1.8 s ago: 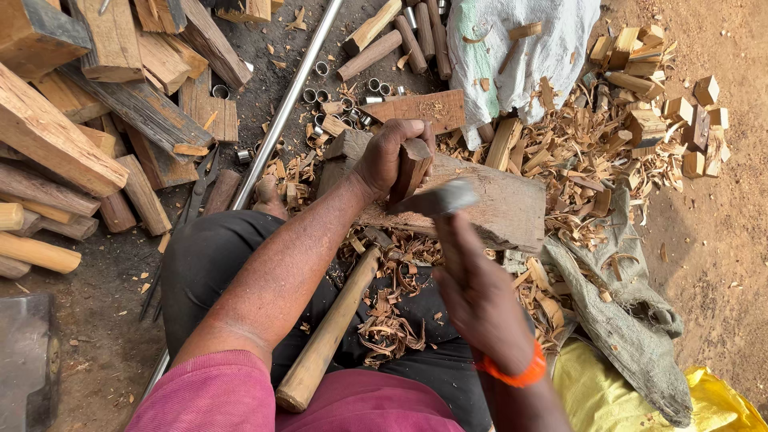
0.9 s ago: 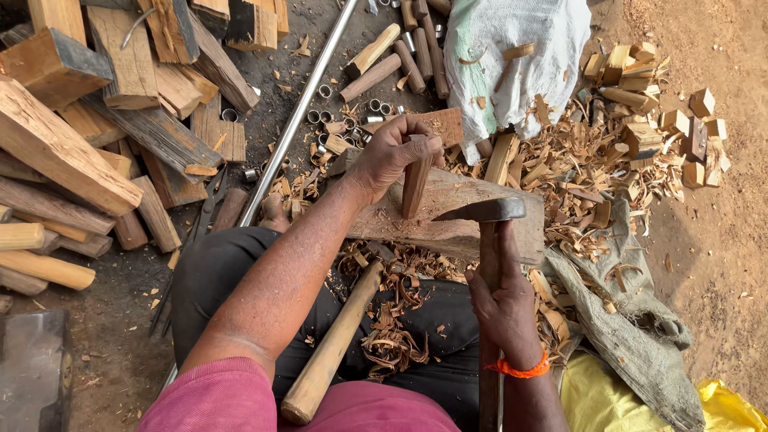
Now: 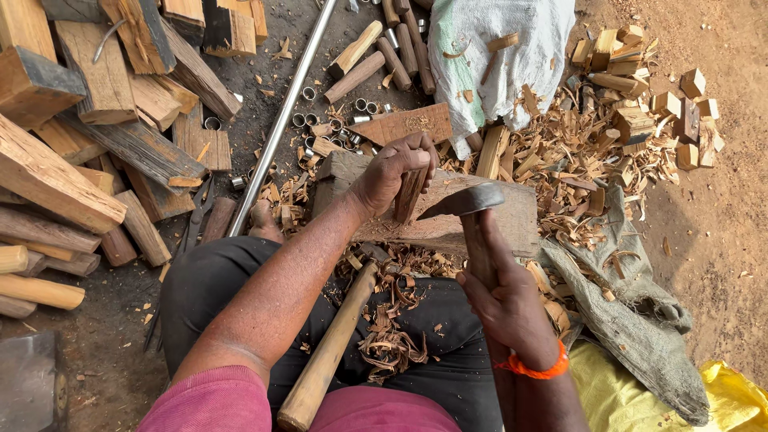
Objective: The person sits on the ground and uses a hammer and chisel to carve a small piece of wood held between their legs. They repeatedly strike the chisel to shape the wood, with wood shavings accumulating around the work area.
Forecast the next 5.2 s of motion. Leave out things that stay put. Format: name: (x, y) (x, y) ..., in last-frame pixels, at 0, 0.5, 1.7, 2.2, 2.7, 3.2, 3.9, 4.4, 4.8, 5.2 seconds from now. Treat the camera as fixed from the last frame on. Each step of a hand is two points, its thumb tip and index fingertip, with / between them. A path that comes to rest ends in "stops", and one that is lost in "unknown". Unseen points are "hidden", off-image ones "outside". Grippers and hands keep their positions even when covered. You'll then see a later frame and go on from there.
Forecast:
adze with steel head and long wooden handle: (474, 233) (504, 222) (575, 278) (533, 268) (497, 256) (457, 243) (454, 234) (444, 247) (431, 239) (445, 243)
left hand: (425, 156)/(430, 164) (424, 166)/(431, 169) (420, 167)/(423, 171) (417, 165)/(422, 168) (416, 155)/(420, 160) (413, 154)/(417, 159) (414, 154)/(423, 167) (403, 151)/(418, 164) stops
right hand: (465, 281)/(489, 211) (477, 267)/(521, 179) (529, 309)/(618, 235) (493, 294)/(554, 215) (472, 292)/(503, 214) (461, 290)/(489, 219) (448, 282)/(465, 205) (436, 285)/(452, 216) (439, 274)/(463, 197) (458, 286)/(483, 214)

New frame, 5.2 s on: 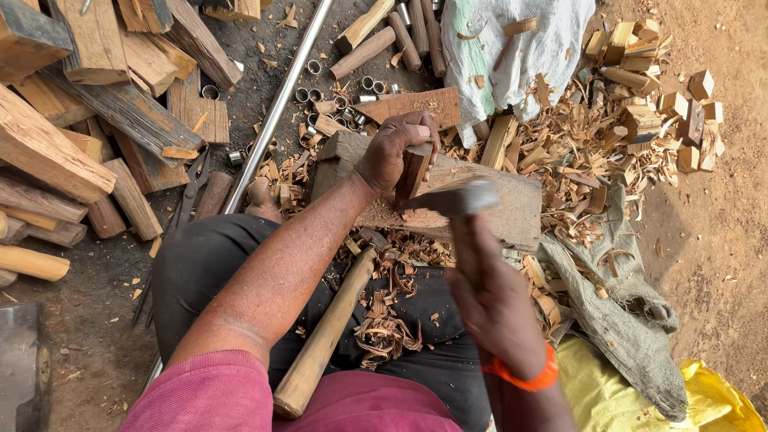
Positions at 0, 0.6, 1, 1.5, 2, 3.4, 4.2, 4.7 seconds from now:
adze with steel head and long wooden handle: (463, 234) (580, 259) (524, 237) (541, 239) (529, 249) (518, 255) (449, 238) (507, 242)
short reddish-brown faceted wood piece: (413, 173) (414, 181) (413, 184) (410, 185) (410, 180) (404, 178) (397, 180) (406, 174)
left hand: (424, 131)/(432, 144) (428, 146)/(432, 159) (432, 151)/(433, 165) (427, 152)/(426, 165) (425, 136)/(426, 149) (418, 131)/(425, 148) (422, 119)/(423, 153) (430, 144)/(412, 123)
right hand: (472, 278)/(508, 207) (532, 291)/(611, 205) (498, 292)/(547, 209) (507, 287)/(572, 205) (499, 286)/(543, 210) (484, 283)/(528, 199) (441, 276)/(463, 206) (483, 274)/(529, 225)

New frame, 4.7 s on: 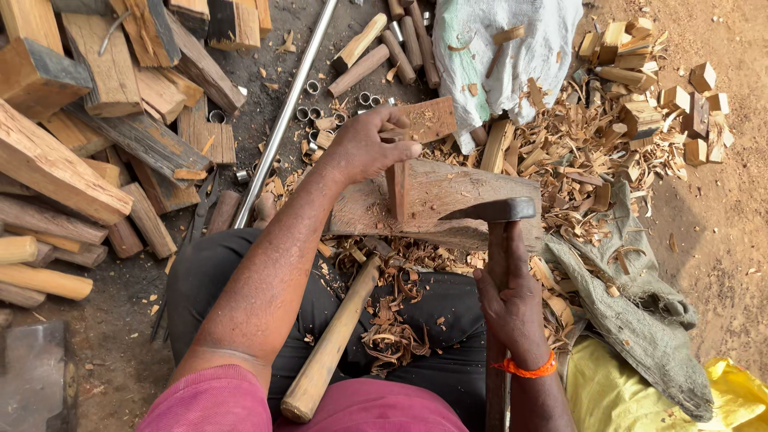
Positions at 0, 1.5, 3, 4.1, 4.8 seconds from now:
adze with steel head and long wooden handle: (498, 240) (482, 233) (542, 245) (437, 231) (450, 234)
left hand: (416, 151)/(399, 133) (410, 142)/(417, 160) (408, 152)/(406, 168) (419, 151)/(411, 167) (404, 144)/(397, 160)
right hand: (478, 273)/(517, 221) (472, 283)/(499, 220) (510, 296)/(572, 207) (443, 281)/(447, 215) (438, 273)/(448, 194)

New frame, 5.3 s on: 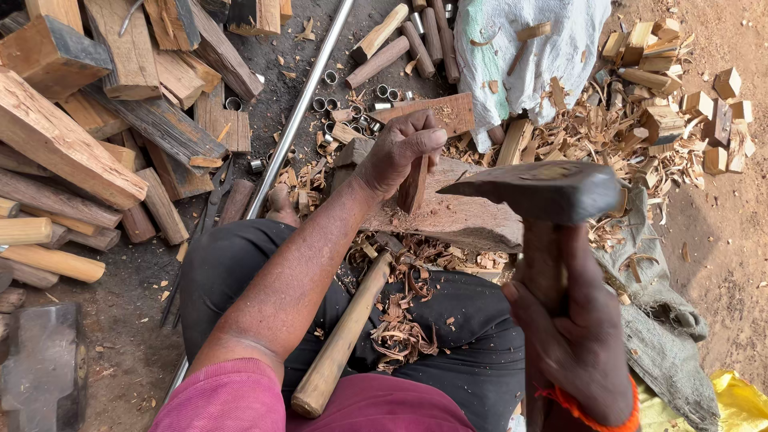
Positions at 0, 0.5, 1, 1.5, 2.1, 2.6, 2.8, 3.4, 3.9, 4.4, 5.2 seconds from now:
adze with steel head and long wooden handle: (542, 247) (517, 222) (485, 224) (512, 203) (504, 238) (504, 238) (504, 238) (504, 238) (488, 224) (501, 212) (517, 203)
short reddish-brown faceted wood piece: (414, 180) (423, 181) (428, 185) (394, 164) hidden hidden hidden hidden (409, 171) (413, 180) (404, 166)
left hand: (437, 136)/(431, 146) (448, 145)/(445, 156) (455, 151)/(450, 163) (398, 105)/(393, 123) (379, 110)/(360, 135) (387, 102)/(377, 112) (379, 111)/(355, 130) (355, 82)/(348, 109) (424, 122)/(422, 142) (442, 138)/(434, 156) (427, 113)/(421, 140)
right hand: (511, 291)/(564, 200) (499, 267)/(544, 181) (481, 273)/(504, 203) (495, 238)/(534, 174) (541, 230)/(541, 234) (535, 255)/(529, 256) (535, 243)/(528, 242) (540, 245)/(588, 234) (476, 295)/(507, 226) (487, 284)/(512, 210) (500, 280)/(537, 211)

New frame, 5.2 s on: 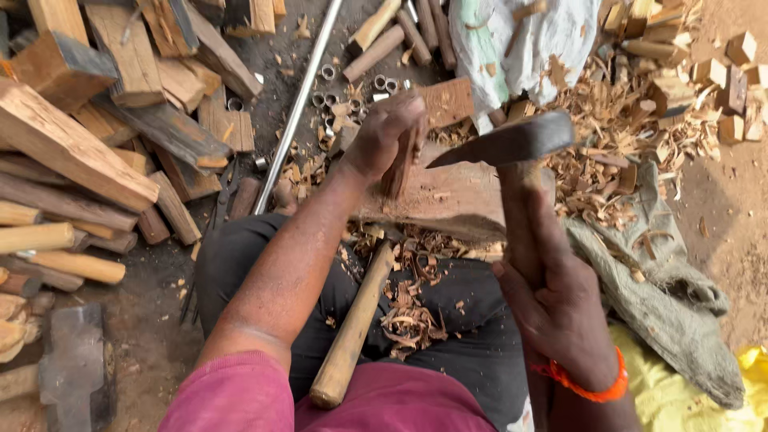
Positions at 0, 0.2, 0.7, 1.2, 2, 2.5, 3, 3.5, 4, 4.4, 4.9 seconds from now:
adze with steel head and long wooden handle: (518, 194) (492, 207) (473, 220) (534, 222) (553, 204) (530, 214) (514, 218) (461, 217) (556, 226) (570, 243) (541, 236)
short reddish-brown faceted wood piece: (402, 162) (395, 162) (406, 170) (408, 178) (407, 170) (411, 171) (407, 168) (395, 169) (402, 182) stops
left hand: (422, 108)/(419, 135) (402, 89)/(413, 129) (409, 106)/(413, 141) (430, 134)/(426, 154) (431, 128)/(426, 149) (436, 124)/(431, 147) (433, 121)/(430, 142) (414, 108)/(414, 141) (427, 136)/(426, 160) (429, 137)/(426, 160) (426, 126)/(422, 151)
right hand: (503, 275)/(538, 202) (487, 276)/(516, 207) (462, 274)/(486, 210) (484, 279)/(523, 195) (517, 273)/(584, 193) (500, 277)/(555, 204) (494, 283)/(534, 209) (458, 273)/(477, 211) (513, 283)/(578, 201) (519, 283)/(598, 183) (509, 294)/(563, 207)

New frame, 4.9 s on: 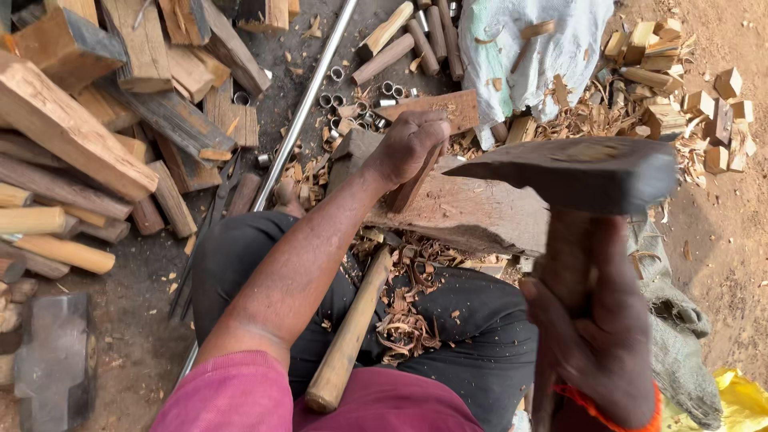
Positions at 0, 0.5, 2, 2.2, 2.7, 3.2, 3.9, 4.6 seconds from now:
adze with steel head and long wooden handle: (568, 245) (597, 256) (486, 219) (588, 256) (569, 241) (571, 248) (515, 217) (649, 255)
left hand: (444, 123)/(437, 148) (449, 126)/(443, 148) (443, 113)/(437, 138) (447, 119)/(442, 141) (448, 121)/(446, 142) (438, 119)/(426, 132) (440, 121)/(435, 144) (444, 131)/(435, 152)
right hand: (531, 301)/(599, 217) (549, 295)/(636, 214) (478, 272)/(501, 201) (541, 289)/(617, 206) (528, 283)/(593, 212) (527, 284)/(593, 206) (496, 277)/(536, 203) (573, 274)/(725, 179)

